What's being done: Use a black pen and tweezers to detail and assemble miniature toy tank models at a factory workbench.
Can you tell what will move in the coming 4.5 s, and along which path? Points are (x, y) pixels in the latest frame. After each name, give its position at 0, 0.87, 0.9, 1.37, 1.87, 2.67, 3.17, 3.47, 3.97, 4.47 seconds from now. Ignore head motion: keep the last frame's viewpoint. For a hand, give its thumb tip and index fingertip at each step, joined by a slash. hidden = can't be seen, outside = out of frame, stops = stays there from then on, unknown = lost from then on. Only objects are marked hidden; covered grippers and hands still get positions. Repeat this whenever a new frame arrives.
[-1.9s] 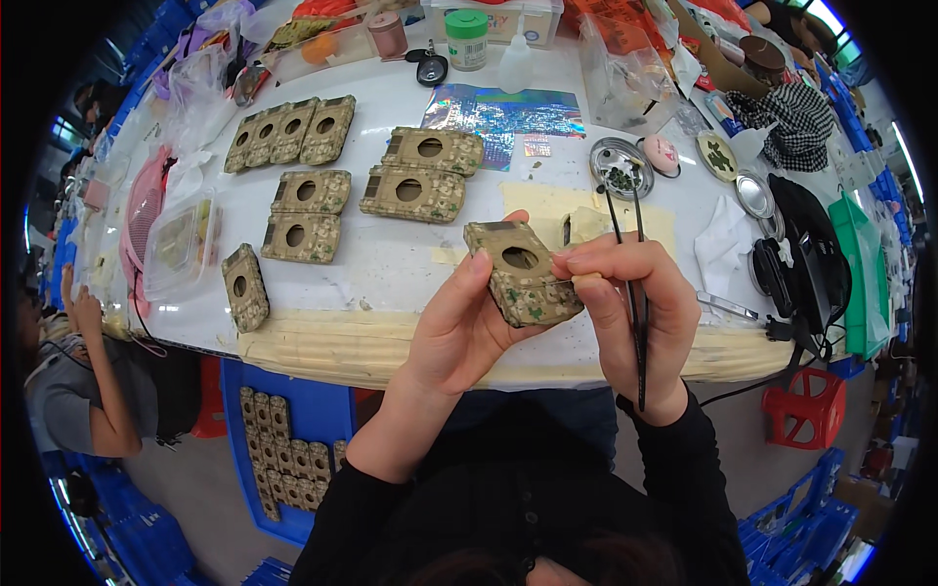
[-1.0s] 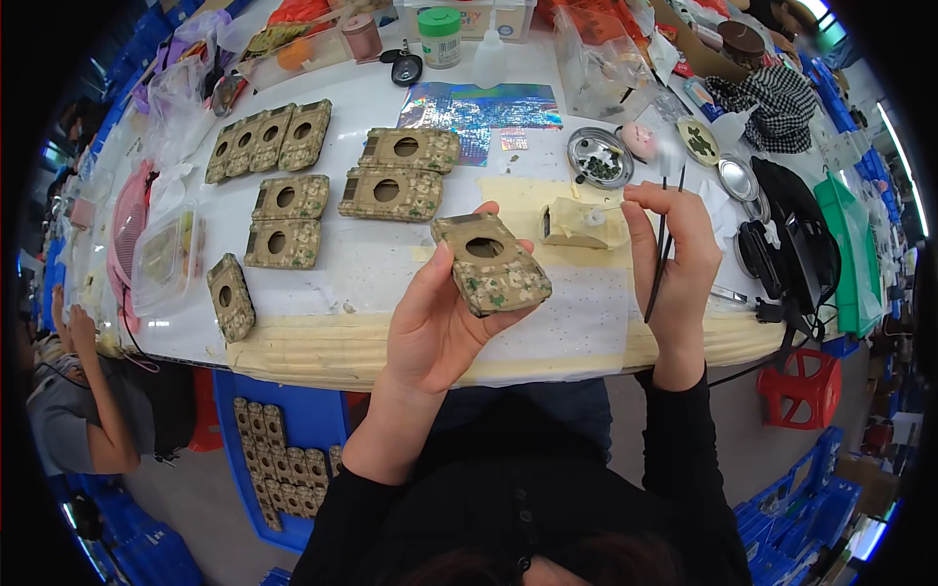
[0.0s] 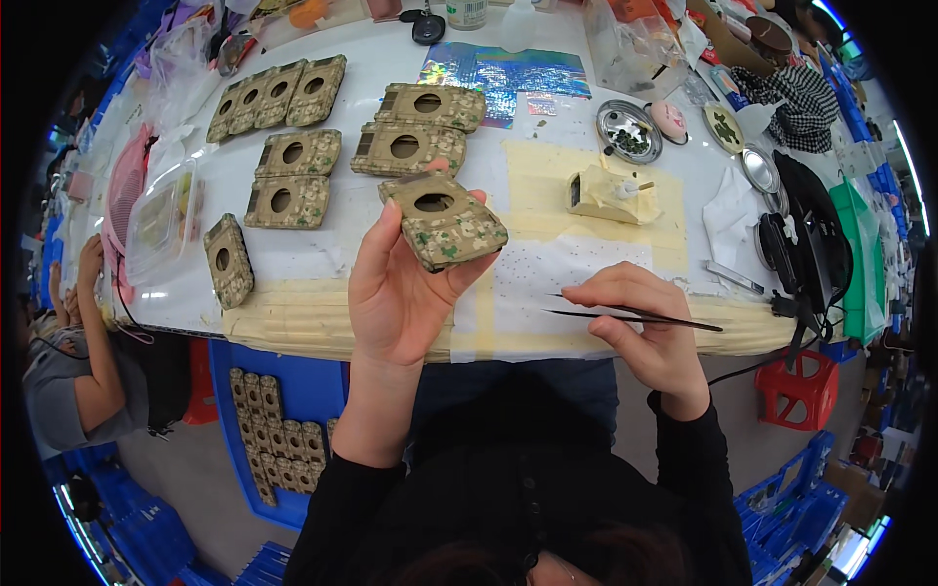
camouflage toy tank hull: (444, 221) (445, 221) (445, 221) (445, 223) (444, 223) (470, 231) stops
black tweezers: (635, 315) (588, 296) (587, 295) (587, 294) (590, 294) (640, 254) (634, 248) (632, 248) (632, 258) (629, 262)
left hand: (382, 205)/(438, 165) (378, 207)/(441, 167) (378, 207)/(440, 168) (374, 210)/(439, 169) (373, 208)/(437, 169) (417, 210)/(460, 172) stops
right hand: (585, 325)/(576, 295) (536, 301)/(543, 293) (536, 300)/(543, 293) (535, 298)/(542, 293) (538, 299)/(545, 294) (550, 259)/(552, 244) (540, 253)/(542, 239) (536, 254)/(538, 240) (532, 264)/(540, 248) (527, 267)/(536, 247)

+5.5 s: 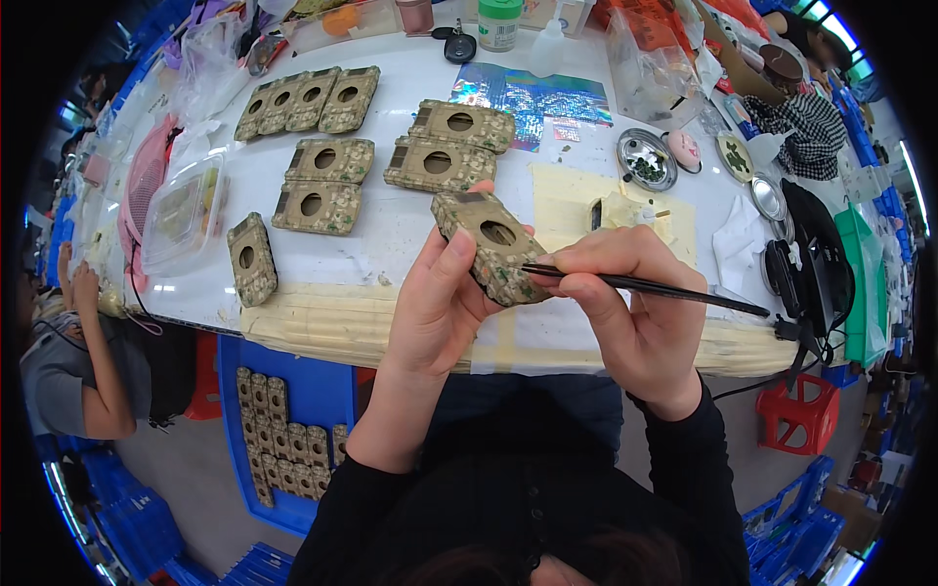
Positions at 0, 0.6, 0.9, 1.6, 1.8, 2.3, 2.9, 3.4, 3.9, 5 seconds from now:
camouflage toy tank hull: hidden (494, 250) (495, 248) (498, 244) (510, 244) (528, 256) (540, 268) (540, 268) hidden (525, 264)
black tweezers: (648, 286) (647, 286) (647, 286) (708, 286) (735, 277) (693, 250) (673, 297) (650, 291) (647, 288) (696, 256)
small wooden glue stick: (661, 212) (661, 212) (661, 212) (661, 212) (661, 212) (655, 215) (606, 278) (574, 277) (572, 275) (657, 219)
right hand: (555, 287)/(564, 269) (556, 287)/(565, 269) (555, 288)/(565, 268) (657, 276)/(649, 237) (715, 246)/(703, 226) (664, 221)/(676, 209) (615, 278)/(629, 262) (586, 276)/(598, 267) (583, 273)/(597, 268) (671, 228)/(684, 203)

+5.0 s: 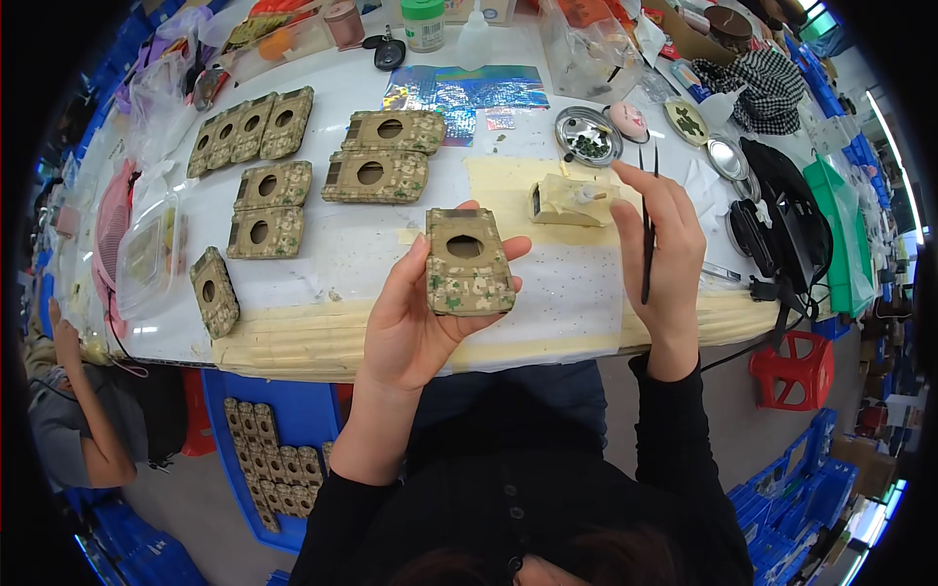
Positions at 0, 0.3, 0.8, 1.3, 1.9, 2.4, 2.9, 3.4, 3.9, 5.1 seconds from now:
black tweezers: (648, 227) (663, 310) (643, 316) (639, 314) (639, 313) (639, 313) (639, 312) (637, 311) (640, 313) (622, 311)
right hand: (617, 202)/(627, 174) (630, 299)/(640, 251) (608, 323)/(609, 321) (603, 322)/(604, 322) (604, 320)/(604, 321) (605, 319)/(606, 321) (608, 317)/(607, 319) (605, 316)/(606, 320) (609, 318)/(610, 320) (550, 321)/(556, 295)

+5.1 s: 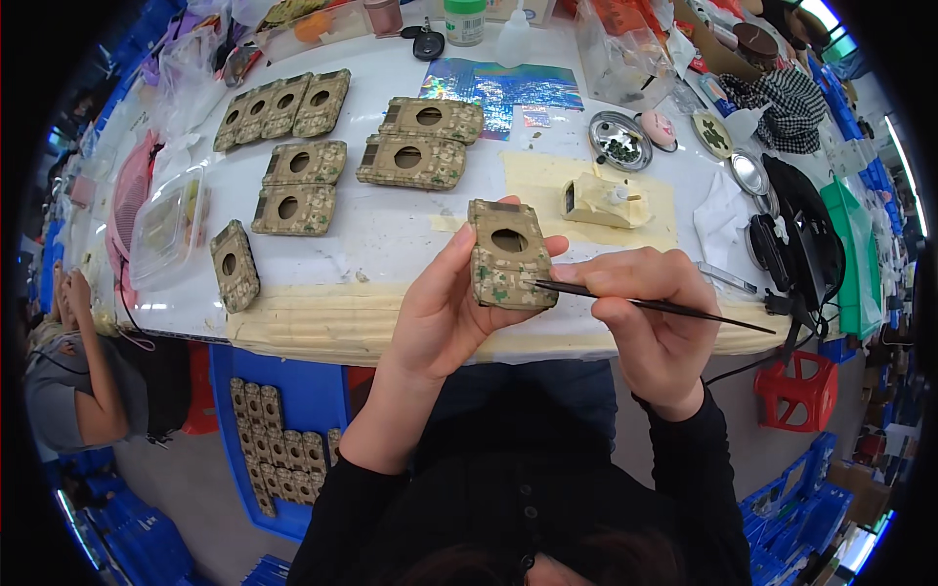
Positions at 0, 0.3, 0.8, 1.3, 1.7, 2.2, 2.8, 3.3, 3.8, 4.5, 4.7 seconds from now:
black tweezers: (655, 305) (641, 273) (633, 270) (634, 271) (637, 273) (637, 275) (636, 276) (635, 280) (630, 299) (689, 235) (671, 234)
right hand: (587, 311)/(593, 286) (570, 282)/(574, 265) (564, 278)/(569, 265) (563, 280)/(567, 263) (563, 283)/(567, 262) (559, 286)/(567, 263) (559, 288)/(567, 262) (559, 290)/(566, 264) (554, 307)/(569, 271) (659, 199)/(667, 184) (637, 203)/(650, 190)

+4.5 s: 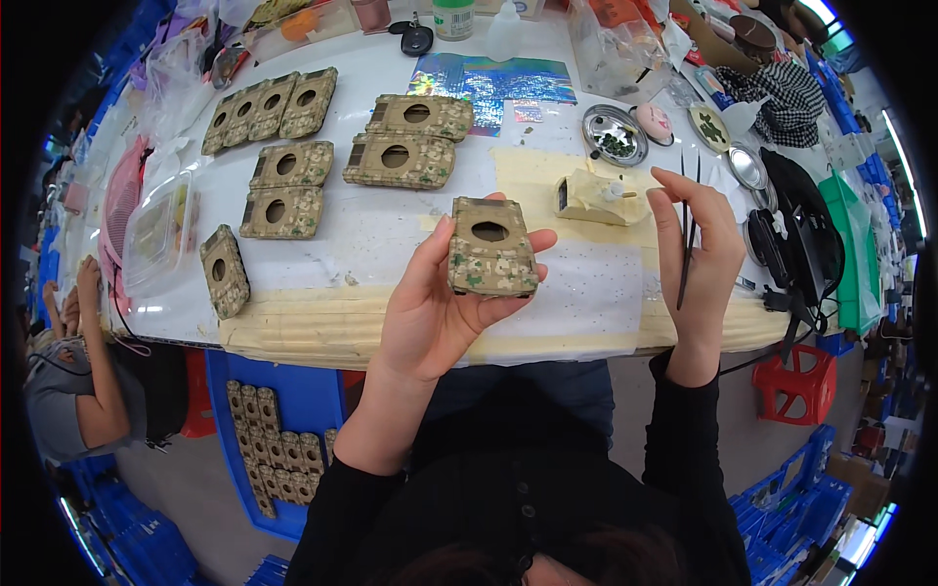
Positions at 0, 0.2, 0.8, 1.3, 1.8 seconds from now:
black tweezers: (687, 233) (669, 232) (645, 262) (619, 261) (649, 247)
small wooden glue stick: (629, 193) (627, 184) (570, 246) (536, 252) (568, 238)
right hand: (657, 196)/(665, 180) (634, 200)/(647, 186) (583, 246)/(592, 229) (553, 243)/(562, 238) (605, 223)/(603, 215)

